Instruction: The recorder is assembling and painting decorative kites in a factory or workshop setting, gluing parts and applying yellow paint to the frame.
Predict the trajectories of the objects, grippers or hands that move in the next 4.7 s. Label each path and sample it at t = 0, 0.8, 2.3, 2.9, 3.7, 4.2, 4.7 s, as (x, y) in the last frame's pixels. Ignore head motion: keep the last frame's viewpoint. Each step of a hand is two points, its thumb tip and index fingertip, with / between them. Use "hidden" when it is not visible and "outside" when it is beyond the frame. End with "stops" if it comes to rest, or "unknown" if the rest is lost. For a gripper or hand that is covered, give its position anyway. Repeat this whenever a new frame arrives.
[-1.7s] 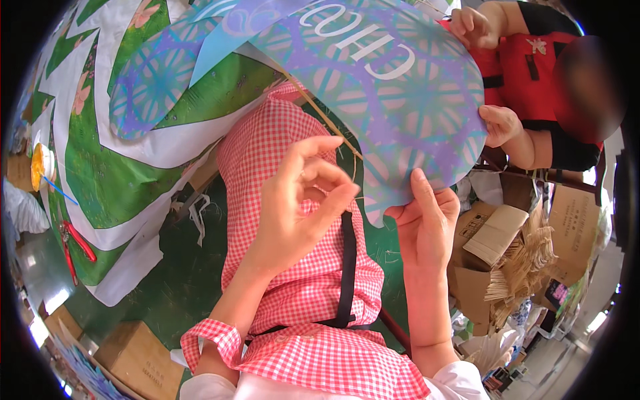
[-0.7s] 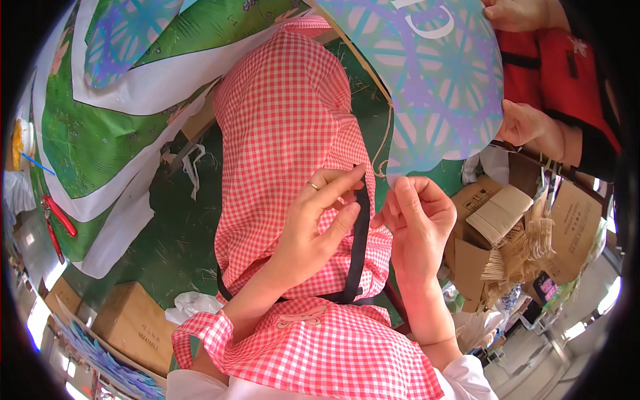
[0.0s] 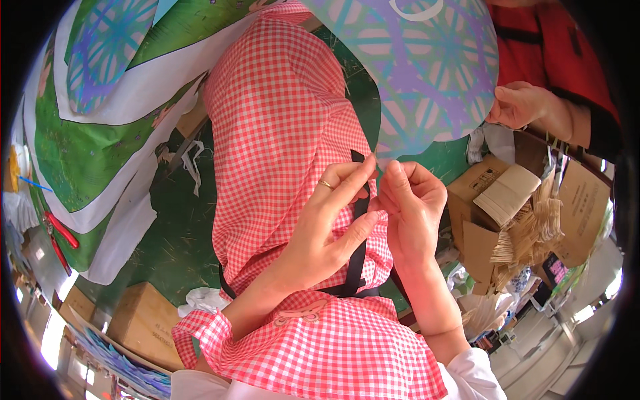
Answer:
blue and purple patterned kite: (390, 35) (395, 39) outside outside outside outside outside
left hand: (378, 218)/(374, 158) (376, 161)/(374, 160) (337, 108)/(389, 64) (250, 27)/outside (390, 138)/(442, 129) (350, 142)/(358, 112) (403, 120)/(398, 123)
right hand: (396, 163)/(385, 176) (398, 164)/(385, 177) (387, 164)/(382, 174) (385, 163)/(381, 174) (381, 163)/(374, 172) (381, 163)/(376, 170) (378, 160)/(371, 167)

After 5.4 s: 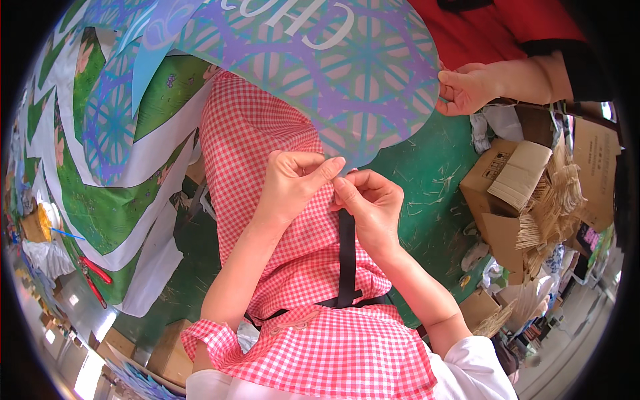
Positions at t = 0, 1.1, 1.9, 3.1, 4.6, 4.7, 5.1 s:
blue and purple patterned kite: (210, 25) (211, 30) (218, 31) (185, 22) (161, 7) (163, 6) hidden
left hand: (339, 162)/(338, 176) (352, 159)/(354, 165) (362, 147)/(358, 160) (343, 172)/(343, 179) (294, 182)/(297, 164) (286, 182)/(289, 164) (203, 184)/(209, 165)
right hand: (340, 180)/(339, 186) (340, 181)/(339, 186) (340, 181)/(340, 185) (413, 122)/(407, 137) (244, 52)/(219, 20) (246, 50)/(221, 17) outside

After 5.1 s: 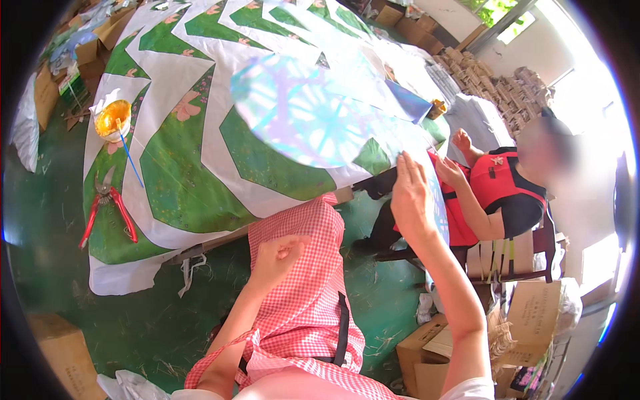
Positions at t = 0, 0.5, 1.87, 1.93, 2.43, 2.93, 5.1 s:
blue and purple patterned kite: (375, 115) (533, 72) (516, 60) (499, 65) (468, 39) (544, 73) (306, 93)
left hand: (301, 245)/(307, 239) (303, 109)/(304, 86) unknown
right hand: (403, 182)/(403, 155) (555, 152)/(559, 128) unknown

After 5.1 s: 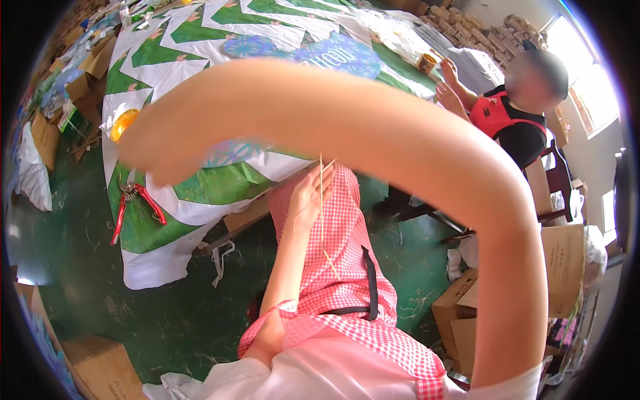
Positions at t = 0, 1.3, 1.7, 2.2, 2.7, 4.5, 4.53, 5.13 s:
blue and purple patterned kite: (305, 62) (324, 100) (325, 98) (332, 111) (342, 112) (346, 137) (347, 134) (341, 119)
left hand: (307, 204)/(320, 193) (302, 221)/(311, 222) (302, 220)/(312, 222) (318, 235)/(314, 224) (327, 258)/(328, 252) (301, 240)/(301, 246) (301, 238)/(300, 244) (298, 239)/(295, 244)
right hand: (182, 170)/(195, 157) (392, 112)/(394, 115) (375, 126)/(374, 120) (349, 208)/(351, 200) (351, 264)/(347, 251) (340, 275)/(343, 281) stops

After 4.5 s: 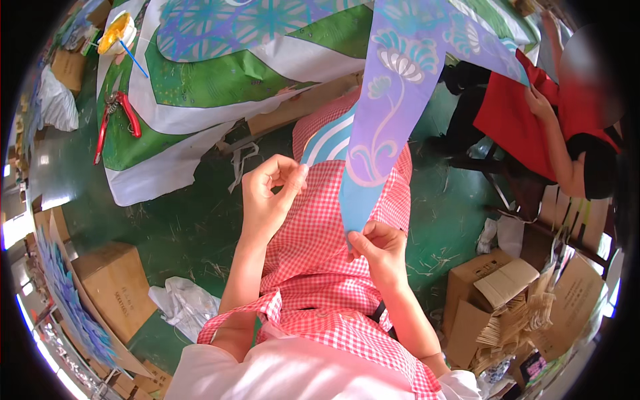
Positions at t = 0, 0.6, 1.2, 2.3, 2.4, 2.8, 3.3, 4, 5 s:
blue and purple patterned kite: (400, 25) (391, 6) outside outside outside outside outside outside outside
left hand: (304, 168)/(302, 177) (303, 168)/(296, 175) (298, 167)/(289, 178) (299, 167)/(288, 178) (300, 166)/(289, 180) (294, 160)/(289, 174) (309, 161)/(313, 154) (104, 104)/(104, 93) (127, 48)/(103, 40)
right hand: (351, 232)/(354, 240) (350, 232)/(351, 237) (345, 230)/(344, 239) (341, 230)/(340, 237) (341, 232)/(341, 238) (386, 218)/(382, 209) outside outside (148, 46)/(137, 49)

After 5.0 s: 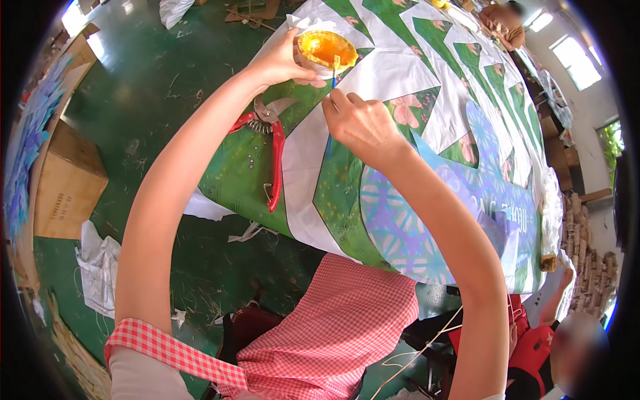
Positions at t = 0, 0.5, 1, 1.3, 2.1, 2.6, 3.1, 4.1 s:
cup of yellow glue: (326, 53) (343, 60) (341, 54) (351, 62) (345, 63) stops
blue-handled brush: (333, 90) (392, 58) (383, 97) (392, 121) (380, 59) (376, 54) (381, 43) (415, 64)
left hand: (321, 78)/(307, 29) (337, 89)/(330, 39) (345, 81)/(327, 38) (353, 89)/(339, 45) (339, 91)/(335, 39) stops
right hand: (344, 116)/(335, 104) (393, 53)/(386, 59) (381, 103)/(377, 92) (395, 133)/(388, 114) (373, 57)/(371, 63) (369, 52)/(369, 64) (374, 43)/(368, 58) (425, 56)/(412, 67)

